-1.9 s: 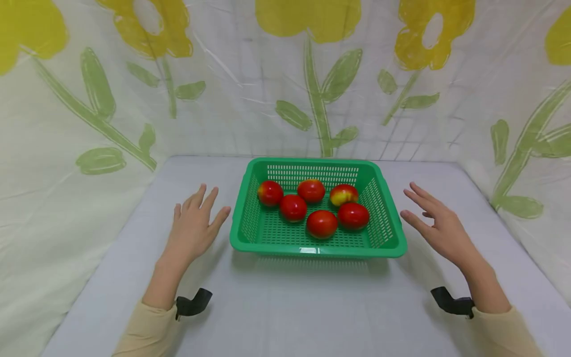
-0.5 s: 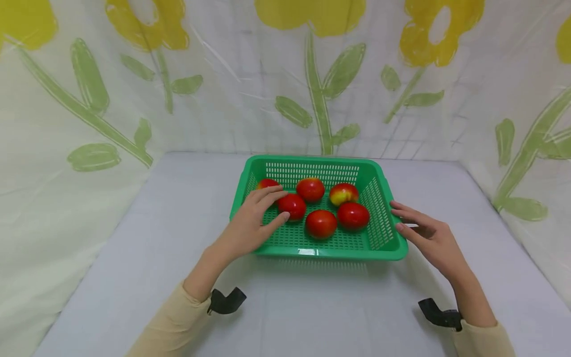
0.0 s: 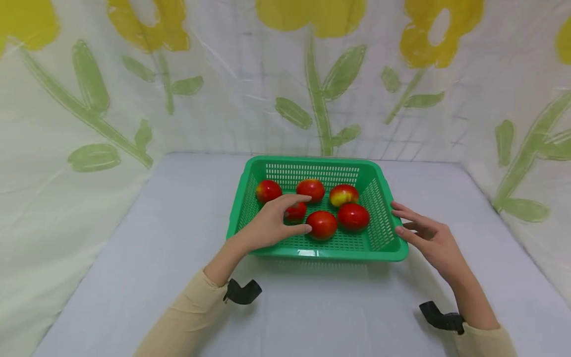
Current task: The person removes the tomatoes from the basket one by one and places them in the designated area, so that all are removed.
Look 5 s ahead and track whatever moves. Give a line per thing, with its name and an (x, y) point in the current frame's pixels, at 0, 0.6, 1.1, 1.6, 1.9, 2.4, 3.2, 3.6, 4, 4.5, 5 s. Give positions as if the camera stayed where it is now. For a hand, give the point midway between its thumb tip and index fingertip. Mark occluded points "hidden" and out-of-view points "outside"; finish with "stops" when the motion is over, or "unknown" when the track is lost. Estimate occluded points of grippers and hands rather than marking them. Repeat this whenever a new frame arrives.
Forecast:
red and yellow tomato: (321, 225) (321, 225) (322, 224) (326, 234) (325, 233) (326, 236) (324, 234) (325, 228) (325, 225) (324, 217) (301, 199)
left hand: (308, 213) (319, 221) (319, 222) (323, 233) (323, 232) (325, 233) (324, 234) (325, 228) (326, 224) (324, 216) (302, 200)

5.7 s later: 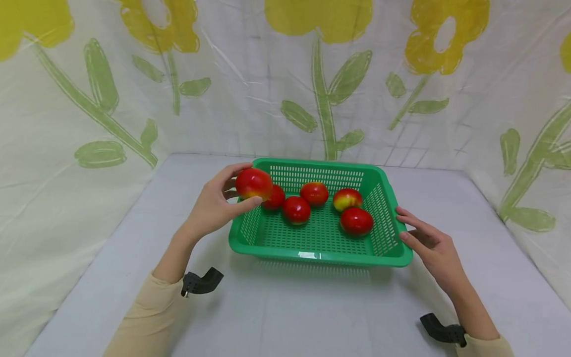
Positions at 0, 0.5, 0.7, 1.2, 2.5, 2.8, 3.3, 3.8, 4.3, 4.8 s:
red and yellow tomato: (254, 185) (229, 182) (219, 179) (214, 190) (219, 200) (219, 200) (221, 200) (221, 200) (223, 198) (225, 197)
left hand: (252, 182) (226, 180) (217, 177) (212, 185) (220, 197) stops

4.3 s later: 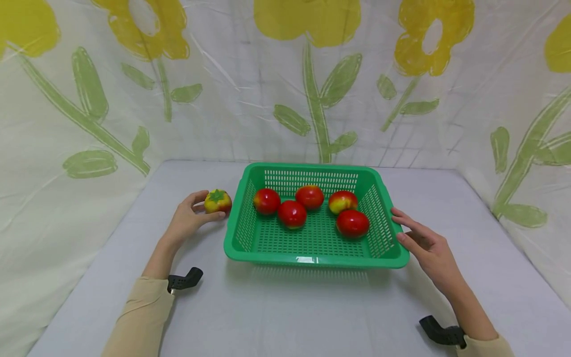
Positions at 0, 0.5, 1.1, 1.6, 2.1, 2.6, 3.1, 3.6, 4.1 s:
left hand: (210, 202) (211, 202) (211, 202) (209, 203) (209, 202) (209, 202) (203, 190) (271, 181) (326, 197)

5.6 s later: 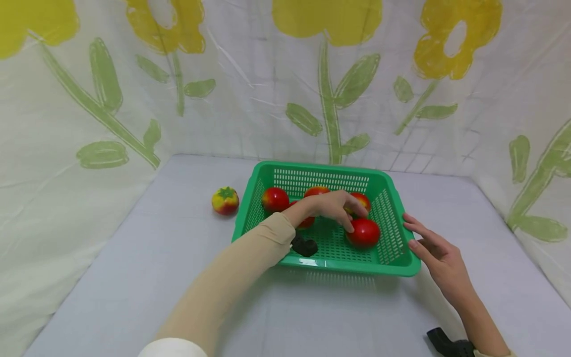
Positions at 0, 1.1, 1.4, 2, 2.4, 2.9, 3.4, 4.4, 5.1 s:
red and yellow tomato: (363, 234) (363, 240) (364, 239) (368, 236) (368, 232) (369, 225) (370, 219) (340, 194) (295, 185)
left hand: (357, 223) (363, 233) (364, 233) (367, 230) (368, 228) (371, 220) (374, 215) (345, 192) (300, 183)

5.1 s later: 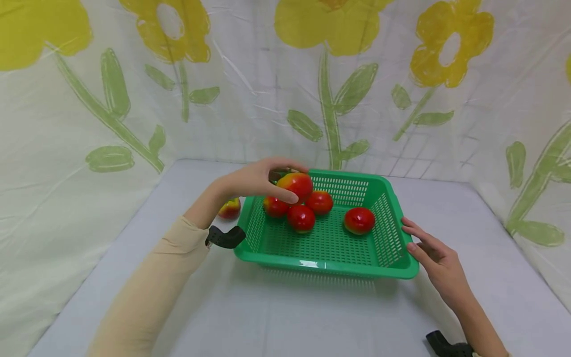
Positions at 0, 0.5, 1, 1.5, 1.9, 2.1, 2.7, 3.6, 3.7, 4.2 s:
red and yellow tomato: (294, 187) (263, 187) (231, 187) (199, 197) (195, 204) (193, 206) (198, 212) stops
left hand: (299, 186) (266, 184) (233, 182) (200, 189) (193, 199) (193, 201) (198, 207) (192, 206) stops

